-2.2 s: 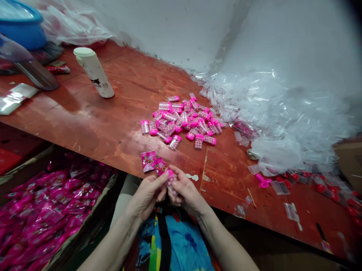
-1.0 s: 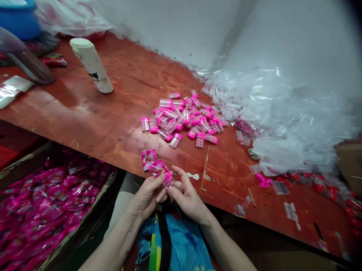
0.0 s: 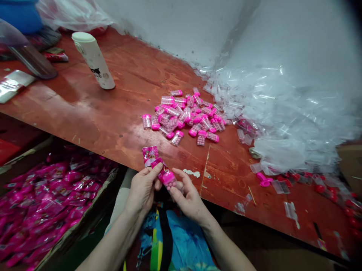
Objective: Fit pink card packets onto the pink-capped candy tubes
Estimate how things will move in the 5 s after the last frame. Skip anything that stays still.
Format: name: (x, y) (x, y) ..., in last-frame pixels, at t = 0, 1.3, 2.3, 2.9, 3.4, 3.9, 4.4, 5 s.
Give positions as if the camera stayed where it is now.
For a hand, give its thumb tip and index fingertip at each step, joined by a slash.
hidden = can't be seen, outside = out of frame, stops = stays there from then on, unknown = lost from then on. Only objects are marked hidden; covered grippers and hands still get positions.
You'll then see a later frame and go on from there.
pink-capped candy tube: (169, 181) (187, 170) (200, 170) (202, 169) (207, 169) (200, 168) (189, 179) (181, 180)
pink printed packet: (159, 166) (169, 169) (179, 173) (179, 176) (187, 179) (175, 171) (173, 174) (170, 172)
left hand: (163, 164)/(159, 177) (172, 172)/(174, 184) (174, 183)/(177, 182) (174, 181)/(176, 182) (176, 197)/(187, 193) (169, 174)/(169, 174) (166, 173)/(166, 175) (166, 170)/(167, 171)
right hand: (171, 188)/(171, 172) (181, 173)/(182, 171) (189, 169)/(192, 170) (191, 169)/(194, 170) (193, 169)/(198, 168) (198, 169)/(194, 169) (191, 180)/(186, 177) (185, 181)/(179, 171)

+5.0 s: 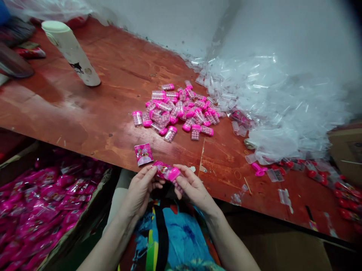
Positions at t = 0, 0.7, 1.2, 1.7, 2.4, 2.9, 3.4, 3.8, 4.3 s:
pink-capped candy tube: (175, 177) (179, 170) (170, 177) (172, 180) (169, 179) (170, 178) (166, 177) stops
pink printed packet: (162, 170) (164, 167) (159, 166) (158, 168) (155, 166) (160, 162) (156, 163) (154, 163) (160, 167)
left hand: (158, 168)/(160, 169) (159, 168)/(161, 170) (163, 168)/(160, 162) (171, 172)/(170, 188) (167, 171)/(168, 186) (169, 171)/(172, 185) (166, 169)/(167, 182) (164, 171)/(166, 183) (169, 175)/(170, 185)
right hand: (178, 178)/(173, 168) (181, 171)/(177, 163) (172, 178)/(168, 169) (173, 174)/(168, 172) (173, 173)/(165, 165) (175, 173)/(171, 163) (169, 176)/(168, 163) (170, 173)/(168, 162) (172, 173)/(169, 162)

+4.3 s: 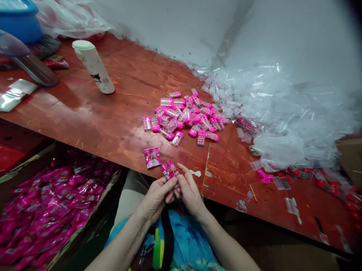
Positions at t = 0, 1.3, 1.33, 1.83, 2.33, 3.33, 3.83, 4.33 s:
pink-capped candy tube: (175, 181) (163, 175) (163, 175) (163, 175) hidden hidden hidden hidden
pink printed packet: (169, 170) (161, 174) (160, 174) (161, 173) hidden hidden hidden hidden
pink printed packet: hidden hidden hidden hidden hidden (160, 153) (171, 151) (167, 154)
left hand: (178, 177)/(178, 187) (168, 176)/(167, 184) (169, 177)/(167, 185) (165, 177)/(163, 167) (69, 200)/(67, 207) (155, 160)/(152, 167) (153, 157)/(142, 149) (173, 158)/(166, 168)
right hand: (180, 176)/(177, 166) (169, 182)/(170, 174) (169, 181)/(170, 174) (163, 184)/(165, 175) (155, 169)/(152, 157) (162, 157)/(162, 146) (174, 155)/(174, 142) (173, 158)/(170, 150)

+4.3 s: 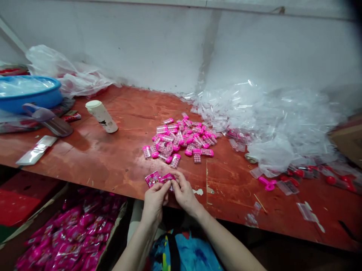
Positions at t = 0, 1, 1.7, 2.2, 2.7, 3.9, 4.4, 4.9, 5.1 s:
pink printed packet: (167, 178) (159, 173) (161, 172) (162, 173) (156, 174) (106, 217) hidden hidden hidden
pink-capped candy tube: (175, 160) (178, 175) (172, 185) (172, 188) (168, 184) (108, 217) hidden hidden hidden
left hand: (172, 181)/(168, 192) (159, 171)/(158, 176) (162, 173)/(163, 184) (168, 177)/(170, 189) (162, 179)/(167, 187) (111, 215)/(98, 216) unknown
right hand: (173, 181)/(169, 174) (177, 173)/(178, 162) (172, 185)/(176, 174) (173, 186)/(175, 176) (168, 192)/(169, 177) (150, 219)/(147, 209) unknown

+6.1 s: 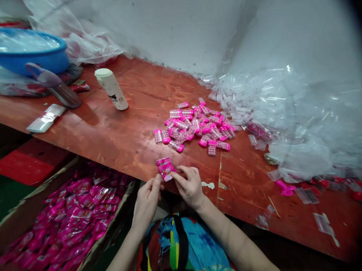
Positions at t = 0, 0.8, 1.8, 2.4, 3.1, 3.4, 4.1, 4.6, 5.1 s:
stack of pink printed packets: (166, 168) (167, 164) (165, 162) (164, 160) (165, 160) (166, 162) (166, 165) stops
pink printed packet: hidden hidden (179, 164) (181, 161) (179, 162) (179, 164) (178, 167) (181, 166) (183, 171)
pink-capped candy tube: (212, 148) (212, 148) (212, 148) (212, 148) (201, 165) (190, 174) (190, 176) stops
left hand: (161, 178)/(164, 186) (171, 168)/(168, 165) (182, 167)/(180, 173) (184, 162)/(181, 171) (177, 162)/(177, 171) (178, 163)/(176, 172) (190, 173)/(187, 186) (193, 175)/(190, 186) (192, 177)/(192, 186)
right hand: (177, 178)/(171, 173) (179, 168)/(179, 162) (184, 168)/(183, 172) (187, 163)/(185, 170) (204, 165)/(205, 155) (189, 179)/(190, 167) (189, 185)/(191, 169) stops

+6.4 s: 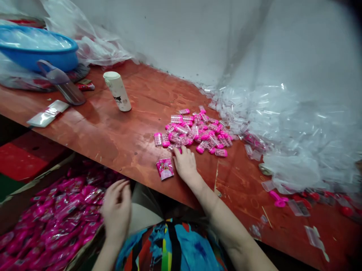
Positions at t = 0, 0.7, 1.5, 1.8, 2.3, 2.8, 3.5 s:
stack of pink printed packets: (165, 169) (166, 169) (168, 168) (169, 169) (172, 168) (170, 167) (169, 168)
pink-capped candy tube: (176, 149) (193, 161) (214, 175) (214, 175) (214, 175) (217, 168) (192, 180)
right hand: (177, 156)/(176, 150) (207, 176)/(204, 173) (188, 176)/(186, 178) (187, 175)/(185, 180) (192, 178)/(186, 177) (210, 170)/(212, 168) (189, 186)/(191, 172)

